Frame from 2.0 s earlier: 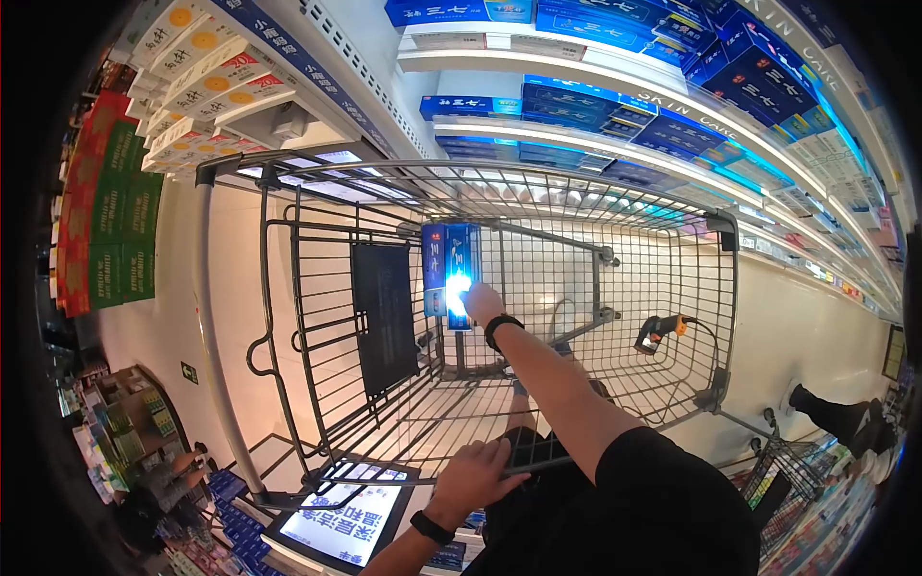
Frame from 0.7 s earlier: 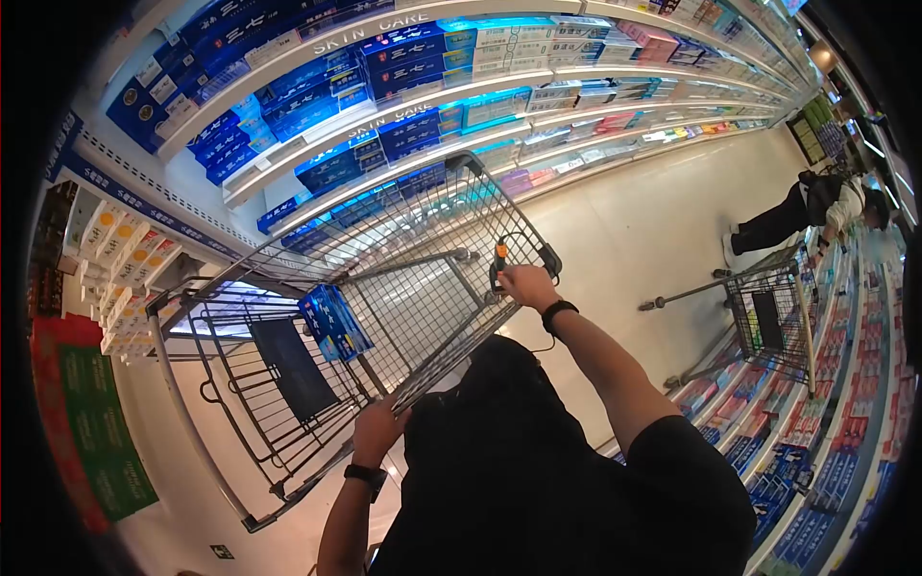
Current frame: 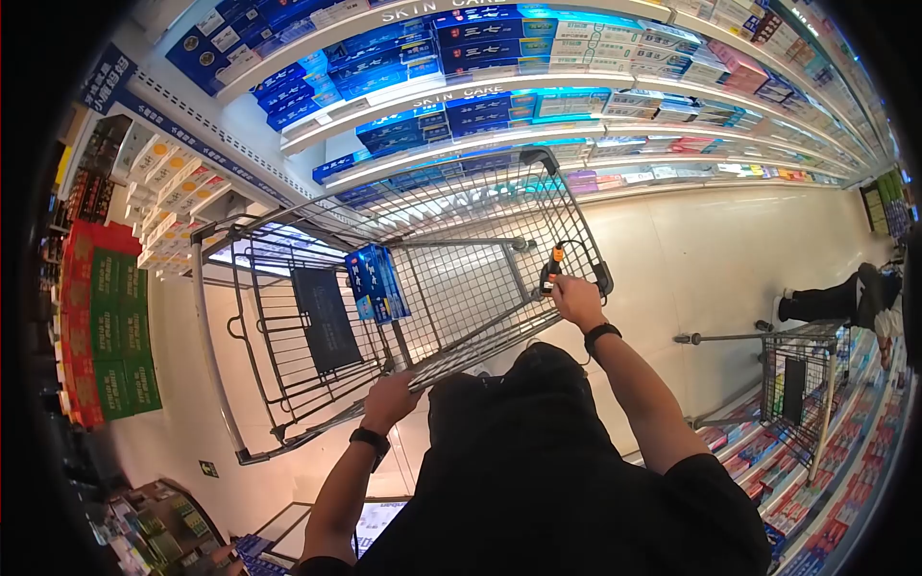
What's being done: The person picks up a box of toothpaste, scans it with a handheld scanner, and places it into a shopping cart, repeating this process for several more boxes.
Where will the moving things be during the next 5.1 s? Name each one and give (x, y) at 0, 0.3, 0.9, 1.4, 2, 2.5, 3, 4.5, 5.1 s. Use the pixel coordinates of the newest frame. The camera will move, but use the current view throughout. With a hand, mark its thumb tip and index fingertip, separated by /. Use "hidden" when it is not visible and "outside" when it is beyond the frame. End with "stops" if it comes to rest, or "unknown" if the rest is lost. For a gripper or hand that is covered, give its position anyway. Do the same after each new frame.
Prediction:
metal shopping cart: (411, 295) (432, 298) (463, 302) (441, 294) (391, 276) (368, 271) (358, 273) (382, 273) (375, 275)
left hand: (422, 390)/(413, 381) (439, 394)/(432, 384) (468, 408)/(460, 399) (453, 404)/(444, 394) (418, 384)/(409, 378) (393, 377)/(386, 368) (373, 373)/(366, 368) (381, 372)/(374, 368) (380, 371)/(370, 371)
right hand: (555, 287)/(560, 289) (573, 291)/(578, 293) (596, 299)/(598, 298) (583, 292)/(584, 286) (546, 274)/(551, 273) (522, 267)/(528, 268) (500, 271)/(507, 273) stops

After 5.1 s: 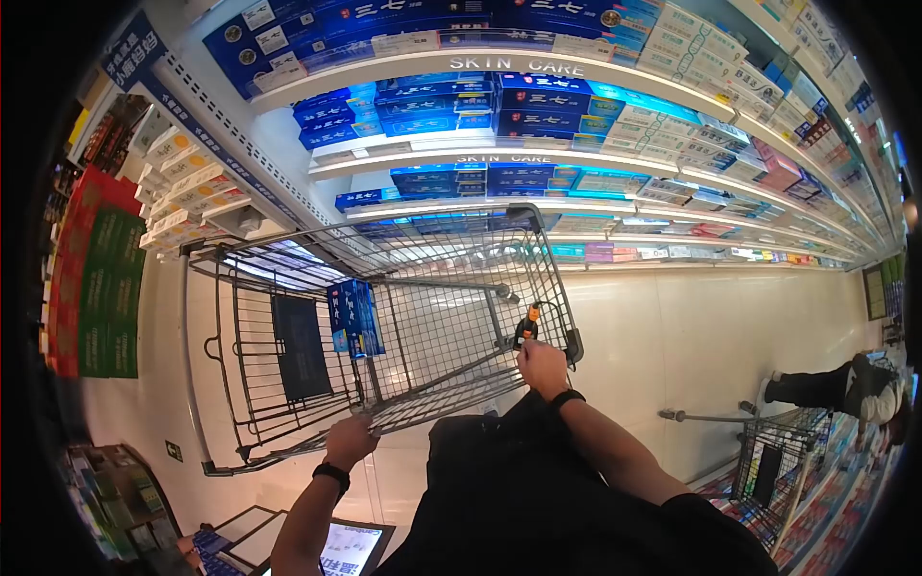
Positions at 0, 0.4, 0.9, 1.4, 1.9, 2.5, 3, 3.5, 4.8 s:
metal shopping cart: (389, 334) (380, 331) (356, 337) (361, 334) (366, 332) (378, 325) (360, 334) (355, 343) (376, 324)

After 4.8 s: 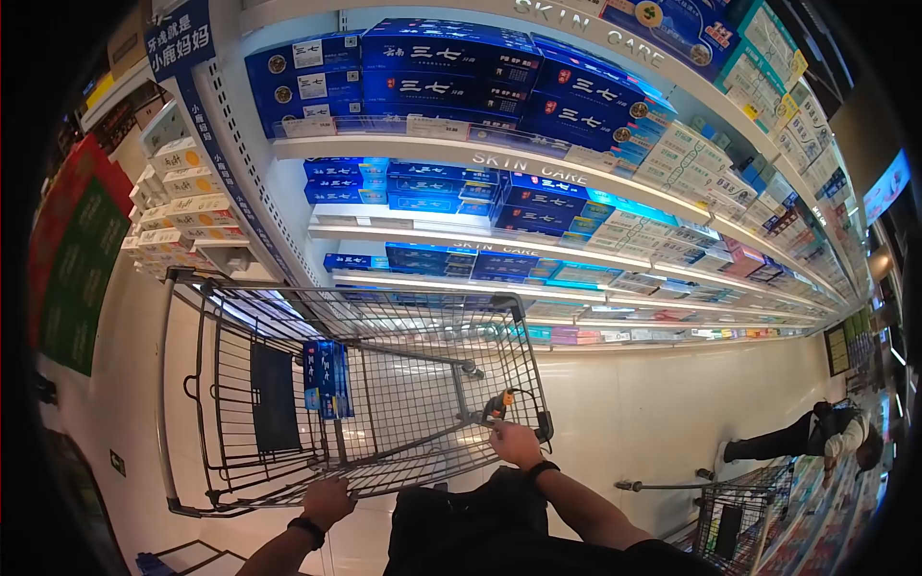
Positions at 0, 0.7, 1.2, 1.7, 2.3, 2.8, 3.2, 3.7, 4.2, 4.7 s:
blue toothpaste box: hidden hidden hidden hidden hidden (550, 190) (550, 190) (550, 190) (548, 185) (539, 239)
right hand: (495, 434)/(498, 432) (496, 434)/(501, 433) (496, 433)/(501, 433) (495, 436)/(500, 436) (495, 437)/(499, 438) (493, 438)/(500, 439) (545, 274)/(555, 244) (551, 224)/(555, 187) (571, 210)/(568, 182) (565, 250)/(559, 225)

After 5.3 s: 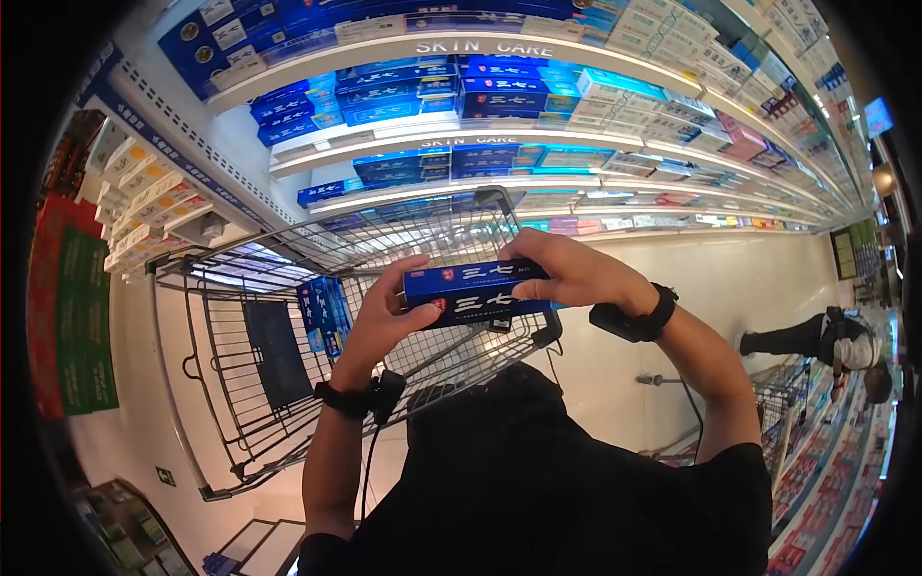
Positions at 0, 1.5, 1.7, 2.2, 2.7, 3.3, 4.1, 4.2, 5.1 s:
blue toothpaste box: (478, 289) (587, 378) (590, 377) (586, 377) (599, 382) (602, 396) (499, 410) (462, 381) (360, 306)
metal shopping cart: (360, 334) (360, 334) (360, 334) (360, 334) (360, 334) (360, 334) (360, 334) (360, 334) (336, 335)
left hand: (438, 308)/(428, 261) (503, 373)/(512, 347) (515, 370)/(515, 343) (508, 370)/(524, 354) (527, 372)/(532, 356) (536, 388)/(544, 369) (434, 386)/(420, 340) (382, 365)/(375, 344) (392, 422)/(397, 403)
right hand: (518, 295)/(506, 256) (656, 390)/(650, 359) (653, 391)/(655, 351) (644, 398)/(654, 348) (650, 402)/(667, 356) (673, 376)/(660, 363) (524, 434)/(504, 411) (484, 403)/(468, 385) (358, 312)/(364, 312)

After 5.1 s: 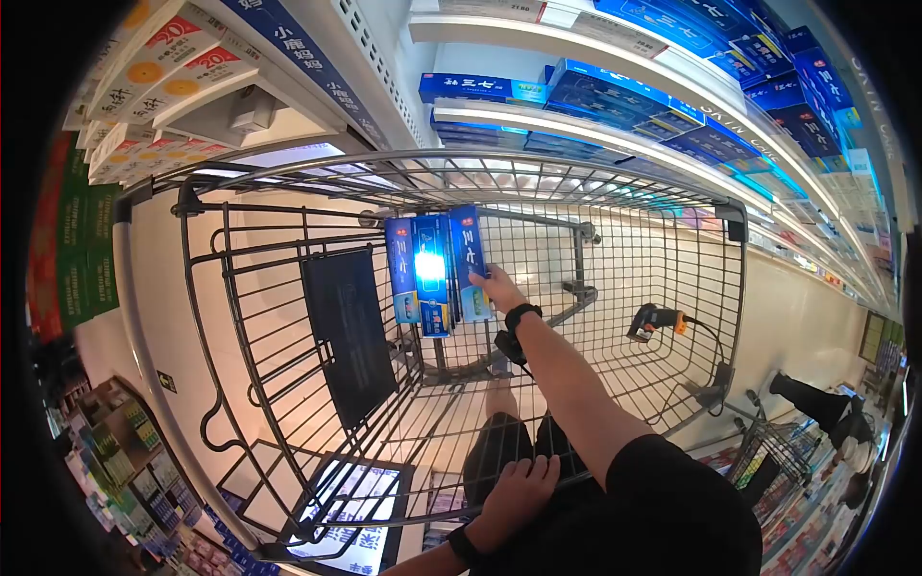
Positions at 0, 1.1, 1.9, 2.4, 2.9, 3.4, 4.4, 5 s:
blue toothpaste box: (470, 264) (696, 334) stops
blue toothpaste box: hidden (881, 153) (855, 124) (864, 164) (885, 412) (845, 461) (832, 455) (825, 456)
metal shopping cart: (454, 324) (546, 354) (617, 345) (625, 339) (670, 386) stops
left hand: (541, 482)/(552, 457) (591, 498)/(605, 479) (665, 481)/(676, 462) (664, 478)/(675, 459) (766, 450)/(742, 395) (788, 438)/(777, 410) (798, 460)/(782, 405) (773, 447)/(768, 424)
right hand: (469, 274)/(473, 270) (826, 279)/(821, 240) (816, 139)/(828, 111) (829, 153)/(841, 132) (849, 381)/(871, 353) (834, 437)/(855, 394) (827, 408)/(814, 379) (817, 423)/(812, 377)

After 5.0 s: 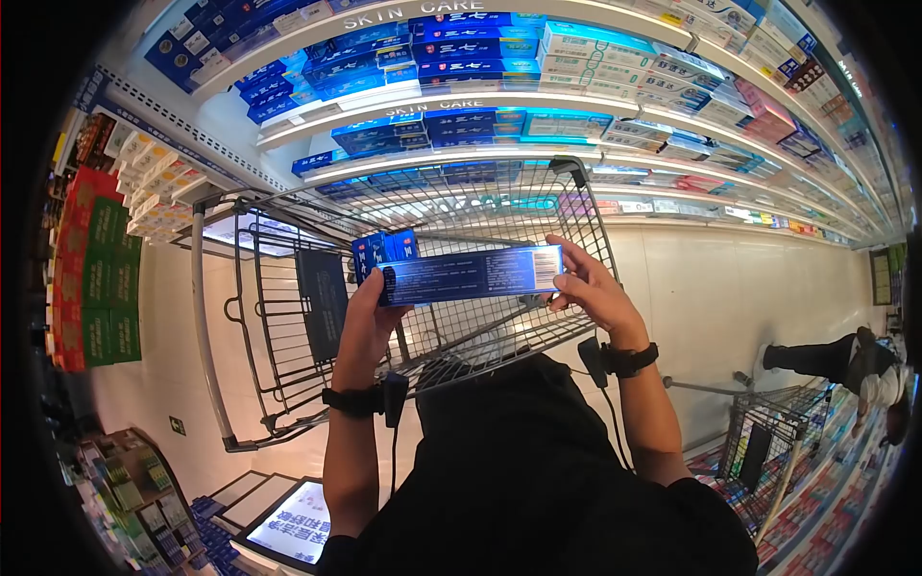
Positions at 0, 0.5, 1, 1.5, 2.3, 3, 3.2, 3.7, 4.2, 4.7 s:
blue toothpaste box: (470, 274) (473, 269) (470, 275) (470, 267) (476, 269) (468, 277) (464, 279) (455, 286) (439, 318) (360, 298)
left hand: (374, 270)/(401, 267) (370, 264)/(404, 259) (359, 262)/(398, 260) (382, 272)/(403, 265) (388, 275)/(408, 268) (367, 280)/(406, 276) (355, 276)/(398, 271) (376, 286)/(388, 266) (396, 304)/(391, 284) (334, 265)/(370, 249)
right hand: (556, 278)/(549, 241) (556, 280)/(548, 236) (570, 274)/(551, 250) (556, 277)/(555, 233) (570, 260)/(553, 249) (552, 271)/(543, 245) (563, 272)/(542, 249) (538, 285)/(537, 267) (509, 350)/(495, 309) (408, 299)/(386, 328)

